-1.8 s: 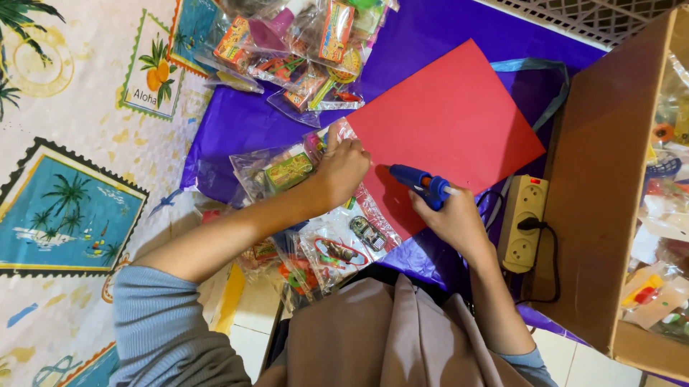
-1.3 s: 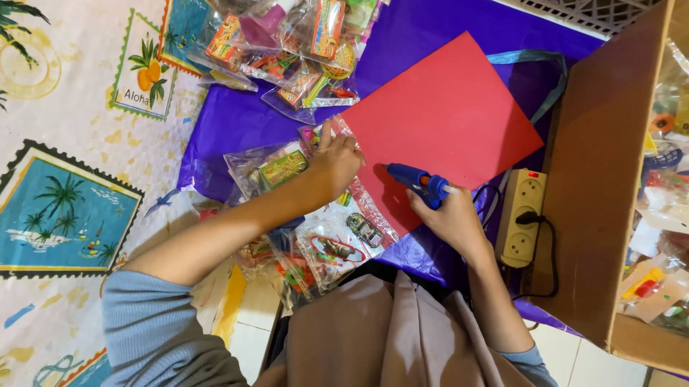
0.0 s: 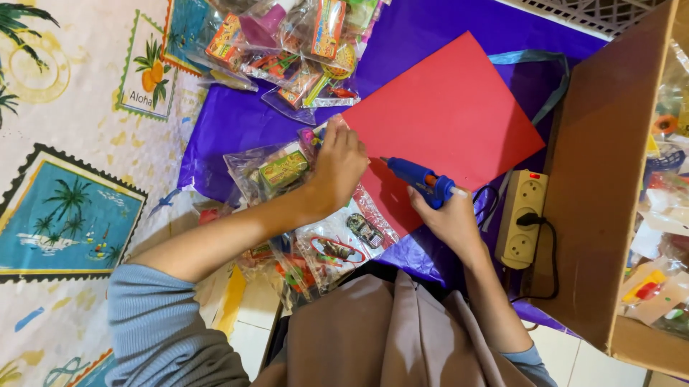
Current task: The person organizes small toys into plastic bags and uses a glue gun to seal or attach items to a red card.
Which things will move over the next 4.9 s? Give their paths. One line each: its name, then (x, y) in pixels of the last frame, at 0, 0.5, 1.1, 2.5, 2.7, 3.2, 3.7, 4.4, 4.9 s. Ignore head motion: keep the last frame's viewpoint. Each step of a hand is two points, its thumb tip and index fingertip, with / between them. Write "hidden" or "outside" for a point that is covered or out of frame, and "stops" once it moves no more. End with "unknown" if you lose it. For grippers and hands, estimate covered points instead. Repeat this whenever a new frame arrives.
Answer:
blue hot glue gun: (424, 181) (428, 181) (406, 185) (396, 184) (397, 183) (396, 177) (392, 186) (443, 190) (427, 201)
left hand: (357, 149)/(355, 142) (359, 153)/(359, 156) (358, 158)/(355, 155) (361, 158)/(358, 154) (362, 157)/(358, 153) (361, 160)/(359, 154) (362, 161)/(359, 157) (356, 180)/(358, 172) (356, 179)/(361, 169)
right hand: (412, 194)/(420, 190) (415, 192)/(420, 188) (394, 197)/(406, 192) (388, 199)/(400, 196) (389, 199)/(403, 197) (388, 194)/(401, 191) (390, 207)/(398, 189) (424, 201)/(426, 206) (408, 213)/(414, 206)

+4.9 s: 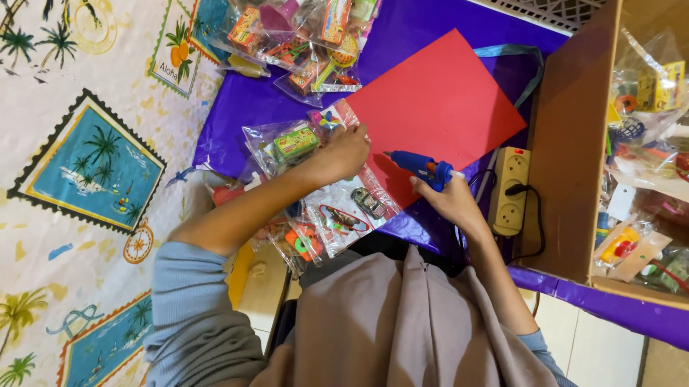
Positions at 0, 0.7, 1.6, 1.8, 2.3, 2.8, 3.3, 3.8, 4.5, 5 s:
blue hot glue gun: (424, 169) (438, 151) (449, 151) (448, 147) (452, 148) (494, 153) (496, 152) (487, 153) (460, 157) (435, 181)
left hand: (357, 161)/(361, 152) (354, 125)/(347, 119) (346, 133)/(348, 117) (348, 131)/(347, 122) (395, 140)/(397, 125) (442, 138)/(456, 117) (434, 138)/(438, 136) (427, 143)/(441, 137) (432, 145)/(446, 126) (434, 129)/(436, 127)
right hand: (407, 181)/(412, 175) (434, 177)/(451, 159) (372, 168)/(372, 143) (434, 170)/(457, 135) (448, 172)/(478, 139) (492, 178)/(531, 148) (496, 173)/(531, 147) (484, 173)/(517, 149) (455, 182)/(482, 151) (443, 205)/(449, 167)

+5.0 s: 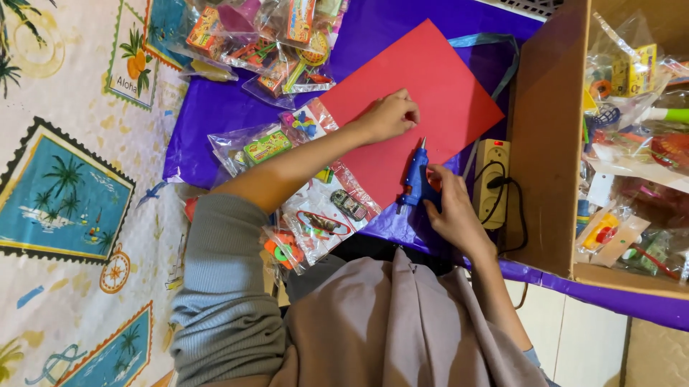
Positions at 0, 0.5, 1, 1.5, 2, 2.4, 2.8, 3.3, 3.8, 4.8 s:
left hand: (412, 127)/(414, 125) (423, 128)/(419, 120) (423, 127)/(424, 119) (423, 129)/(425, 121) (426, 124)/(423, 120) (426, 126)/(422, 121) (426, 128)/(424, 122) (425, 125)/(421, 120) (404, 126)/(410, 123) (331, 131)/(330, 127)
right hand: (425, 205)/(428, 167) (450, 159)/(452, 152) (446, 146)/(449, 145) (443, 151)/(447, 148) (451, 148)/(451, 147) (440, 147)/(444, 143) (448, 154)/(451, 154) (463, 165)/(463, 159) (440, 147)/(439, 143) (348, 167)/(356, 135)

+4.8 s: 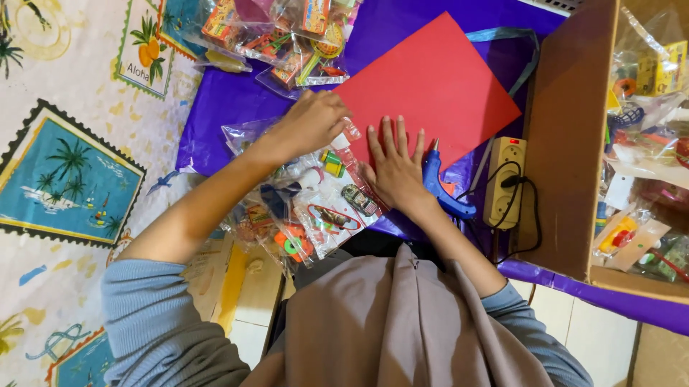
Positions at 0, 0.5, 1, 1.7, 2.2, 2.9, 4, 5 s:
bagged orange toy camera with green lens: hidden hidden hidden hidden hidden (584, 152) outside (479, 199)
left hand: (347, 126)/(346, 123) (347, 131)/(346, 127) (361, 139)/(364, 137) (398, 137)/(402, 132) (505, 166)/(554, 138) (533, 239)/(588, 215) (544, 240)/(570, 219) (467, 222)/(458, 199)
right hand: (362, 163)/(371, 131) (353, 152)/(367, 144) (387, 160)/(388, 164) (482, 182)/(499, 166) (497, 197)/(521, 171) (614, 231)/(598, 207) (672, 183)/(678, 176) (485, 236)/(466, 175)

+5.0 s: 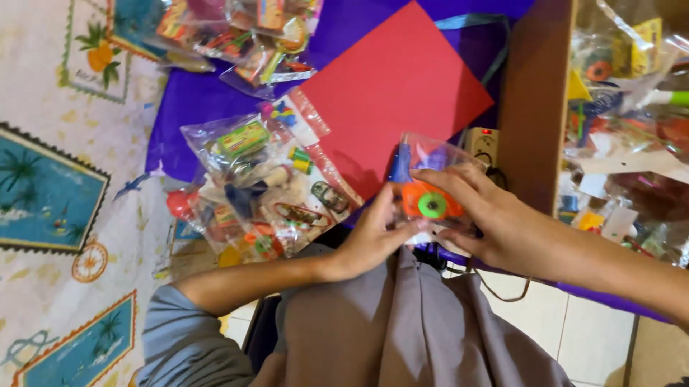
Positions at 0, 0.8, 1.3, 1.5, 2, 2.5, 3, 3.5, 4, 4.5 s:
bagged orange toy camera with green lens: (431, 201) (399, 197) (399, 199) (397, 195) (400, 209) (390, 205) (408, 199) (427, 231) (660, 214) (586, 199)
left hand: (427, 223)/(420, 198) (409, 221)/(421, 207) (404, 219)/(392, 199) (403, 215)/(391, 194) (380, 194)/(371, 182) (365, 190)/(351, 183) (374, 191)/(358, 169) (404, 198)/(411, 199) (524, 200)/(532, 175) (570, 219)/(594, 165)
right hand: (441, 238)/(419, 177) (412, 217)/(400, 144) (408, 226)/(392, 181) (396, 221)/(386, 203) (409, 233)/(393, 216) (452, 268)/(446, 208) (432, 209)/(433, 179) (471, 243)/(455, 223) outside (630, 130)/(631, 112)

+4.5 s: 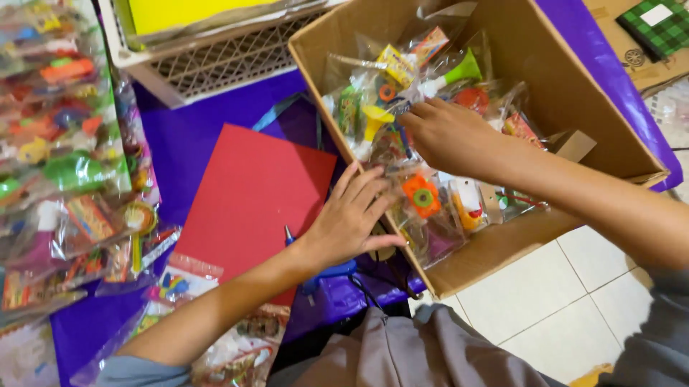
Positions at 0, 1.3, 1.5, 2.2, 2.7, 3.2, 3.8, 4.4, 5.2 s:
blue hot glue gun: (321, 271) (321, 271) (321, 271) (321, 271) (321, 271) (321, 271) (321, 271) (321, 271) (299, 255)
bagged blue toy camera with orange lens: (388, 92) (415, 118) (419, 121) (393, 217) (299, 270) (212, 293) (221, 322) (226, 336) (113, 383)
left hand: (409, 245)/(395, 194) (404, 241)/(394, 197) (404, 241)/(394, 197) (358, 216)/(364, 209) (258, 257)/(265, 242) (198, 299)/(177, 263) (209, 348)/(173, 302) (224, 317)/(220, 321) (70, 374)/(77, 355)
right hand: (416, 138)/(406, 126) (413, 141)/(417, 118) (439, 137)/(445, 117) (401, 249)/(417, 194) (308, 288)/(319, 236) (261, 298)/(248, 234) (252, 295)/(231, 295) (240, 342)/(226, 320) (319, 272)/(306, 252)

